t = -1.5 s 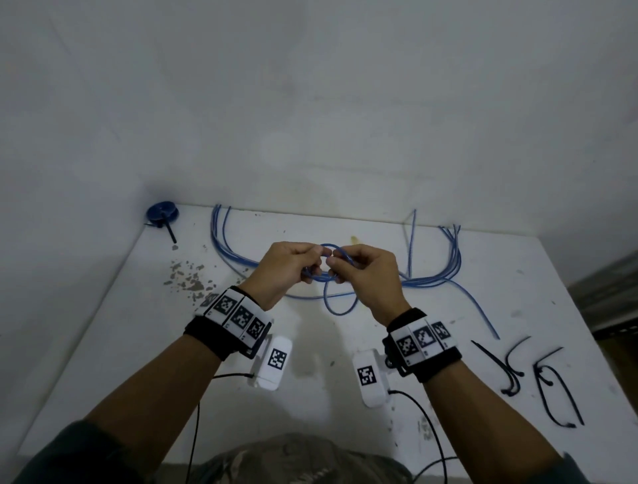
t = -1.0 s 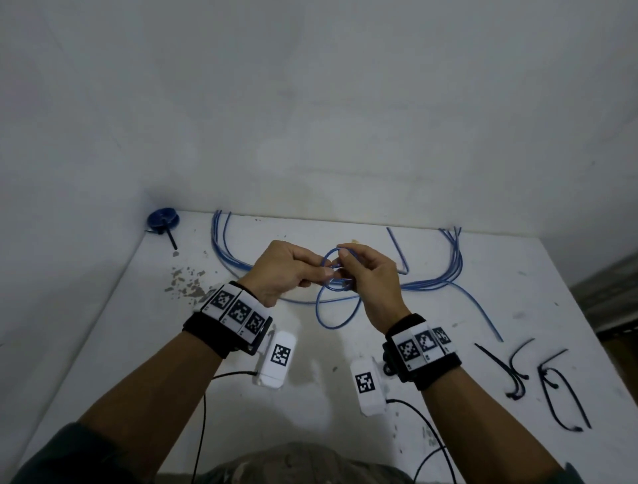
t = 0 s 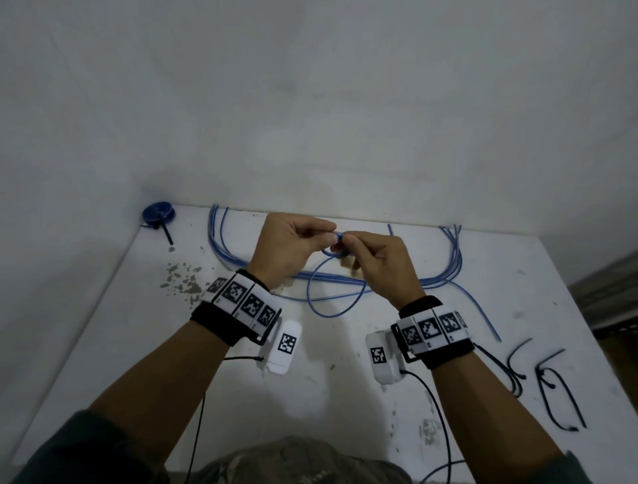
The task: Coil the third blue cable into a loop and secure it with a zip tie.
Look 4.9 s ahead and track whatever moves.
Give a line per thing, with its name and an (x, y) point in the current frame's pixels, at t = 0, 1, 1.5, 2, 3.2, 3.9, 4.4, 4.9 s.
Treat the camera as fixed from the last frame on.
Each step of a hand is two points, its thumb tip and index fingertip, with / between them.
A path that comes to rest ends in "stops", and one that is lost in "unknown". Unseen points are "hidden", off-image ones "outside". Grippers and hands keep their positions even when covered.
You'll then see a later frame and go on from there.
blue cable: (336, 245) (331, 207) (332, 198) (331, 187) (343, 203) (341, 202) (334, 214) (345, 202)
left hand: (332, 236)/(332, 224) (321, 208)/(327, 200) (326, 202)/(328, 198) (327, 202)/(331, 194) (337, 202)/(345, 197) (334, 199)/(337, 200) (330, 204)/(336, 207) (332, 207)/(335, 216)
right hand: (349, 237)/(336, 239) (343, 196)/(334, 198) (348, 188)/(333, 191) (352, 182)/(330, 195) (356, 182)/(337, 209) (354, 178)/(344, 213) (346, 187)/(332, 215) (367, 169)/(364, 217)

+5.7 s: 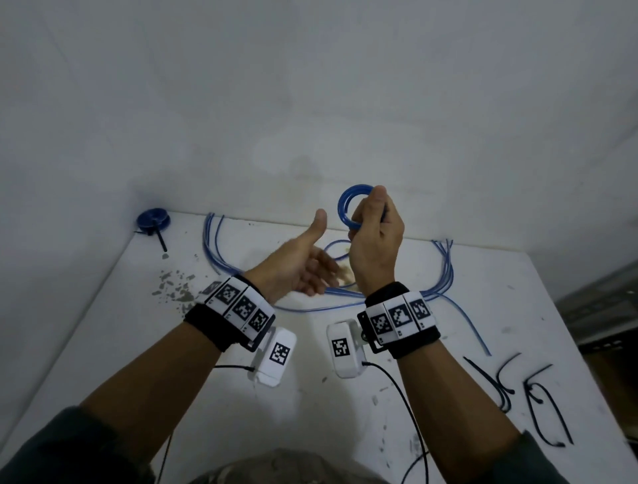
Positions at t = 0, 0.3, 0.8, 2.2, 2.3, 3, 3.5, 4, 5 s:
blue cable: (356, 207) (352, 220) (334, 264) (342, 243) (342, 240) (341, 258) (341, 264) (337, 255) (332, 236)
left hand: (332, 217)/(340, 270) (319, 226)/(319, 220) (331, 237)/(347, 236) (333, 236)/(342, 223) (334, 235)/(340, 221) (333, 261)/(340, 245) (335, 262)/(341, 238) (333, 250)/(331, 232) (327, 231)/(330, 225)
right hand: (378, 188)/(362, 218) (371, 207)/(359, 236) (339, 240)/(338, 267) (345, 259)/(342, 246) (345, 254)/(346, 245) (343, 257)/(345, 255) (344, 256)/(343, 240) (362, 241)/(355, 243) (342, 221)/(335, 233)

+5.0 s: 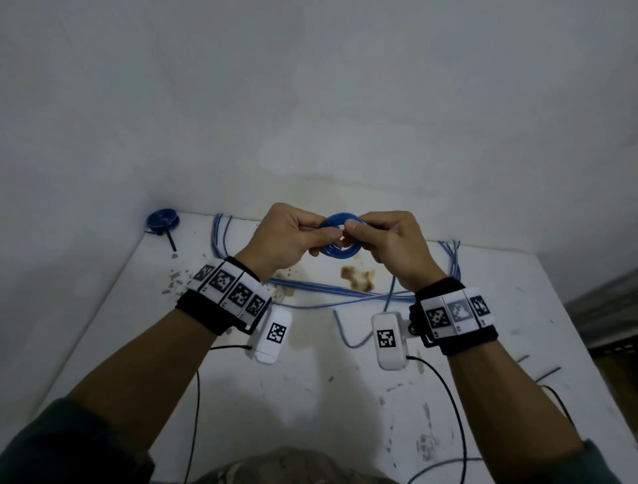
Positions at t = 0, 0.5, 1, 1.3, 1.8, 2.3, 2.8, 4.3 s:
blue cable: (341, 236) (343, 233) (340, 234) (343, 214) (340, 232) (338, 243) (340, 239) (330, 222)
left hand: (336, 231)/(339, 225) (341, 236)/(344, 230) (336, 232)/(341, 224) (337, 212)/(341, 207) (333, 229)/(338, 225) (336, 233)/(338, 226) (330, 232)/(336, 231) (323, 211)/(329, 210)
right hand: (351, 221)/(344, 233) (360, 218)/(356, 239) (352, 208)/(352, 236) (359, 200)/(352, 227) (346, 212)/(344, 231) (365, 214)/(354, 227) (349, 226)/(341, 240) (341, 198)/(345, 225)

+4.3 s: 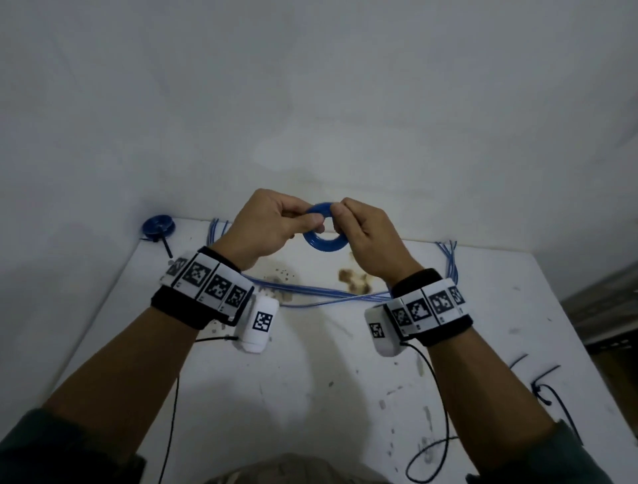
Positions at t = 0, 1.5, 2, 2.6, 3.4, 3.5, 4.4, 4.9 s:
blue cable: (326, 228) (334, 222) (337, 227) (332, 226) (336, 221) (339, 224) (346, 220) (336, 232)
left hand: (319, 217)/(325, 215) (325, 213)/(331, 217) (327, 223)/(332, 221) (327, 218)/(333, 213) (331, 215)/(337, 215) (333, 218)/(339, 217) (336, 207)/(341, 209) (336, 221)/(343, 220)
right hand: (337, 203)/(341, 230) (349, 190)/(344, 224) (338, 195)/(345, 224) (342, 202)/(344, 225) (359, 193)/(348, 222) (357, 198)/(345, 216) (377, 185)/(352, 216) (350, 200)/(347, 230)

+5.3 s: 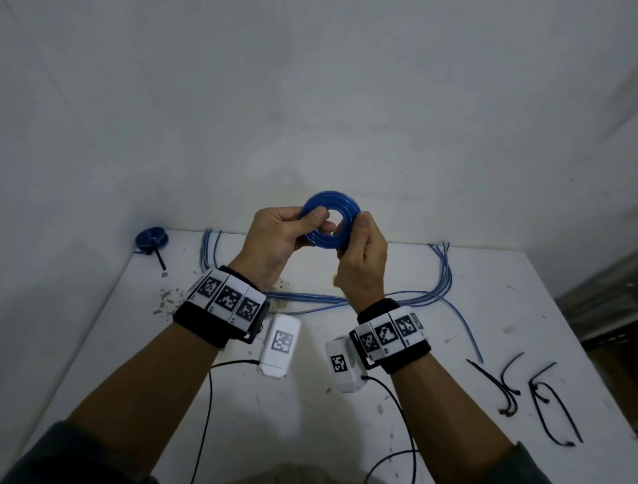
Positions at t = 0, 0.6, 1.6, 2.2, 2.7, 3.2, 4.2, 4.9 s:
blue cable: (331, 220) (320, 220) (335, 245) (339, 241) (394, 269) (464, 351) (430, 347) (374, 321)
black zip tie: (502, 372) (502, 372) (502, 372) (502, 372) (502, 372) (502, 372) (505, 370) (392, 348)
left hand: (324, 210)/(330, 215) (310, 207)/(317, 208) (321, 249)/(326, 238) (329, 248)/(333, 240) (386, 281)/(386, 277) (472, 324)/(479, 333) (429, 320)/(437, 329) (371, 296)/(376, 303)
right hand: (359, 216)/(345, 236) (361, 211)/(345, 235) (351, 229)/(350, 251) (380, 226)/(344, 240) (430, 260)/(401, 279) (488, 327)/(477, 358) (501, 360)/(496, 357) (413, 348)/(403, 352)

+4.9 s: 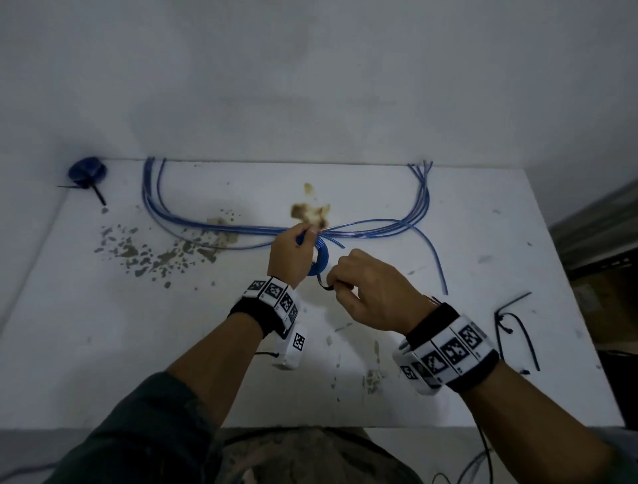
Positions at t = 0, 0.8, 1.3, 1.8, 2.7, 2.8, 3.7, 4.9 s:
blue cable: (316, 255) (302, 258) (299, 279) (308, 289) (329, 297) (327, 299) (314, 294) (316, 312)
black zip tie: (324, 285) (302, 236) (305, 243) (316, 259) (349, 278) (347, 279) (336, 275) (336, 280)
left hand: (312, 227)/(320, 235) (297, 235)/(307, 240) (304, 254)/(309, 258) (311, 263)/(318, 263) (341, 273)/(353, 278) (340, 274)/(350, 282) (326, 270)/(337, 270) (330, 282)/(344, 268)
right hand: (341, 286)/(331, 290) (304, 285)/(304, 286) (312, 302)/(304, 296) (328, 281)/(322, 274) (362, 270)/(358, 265) (359, 272)/(355, 266) (345, 267)/(342, 264) (350, 257)/(348, 267)

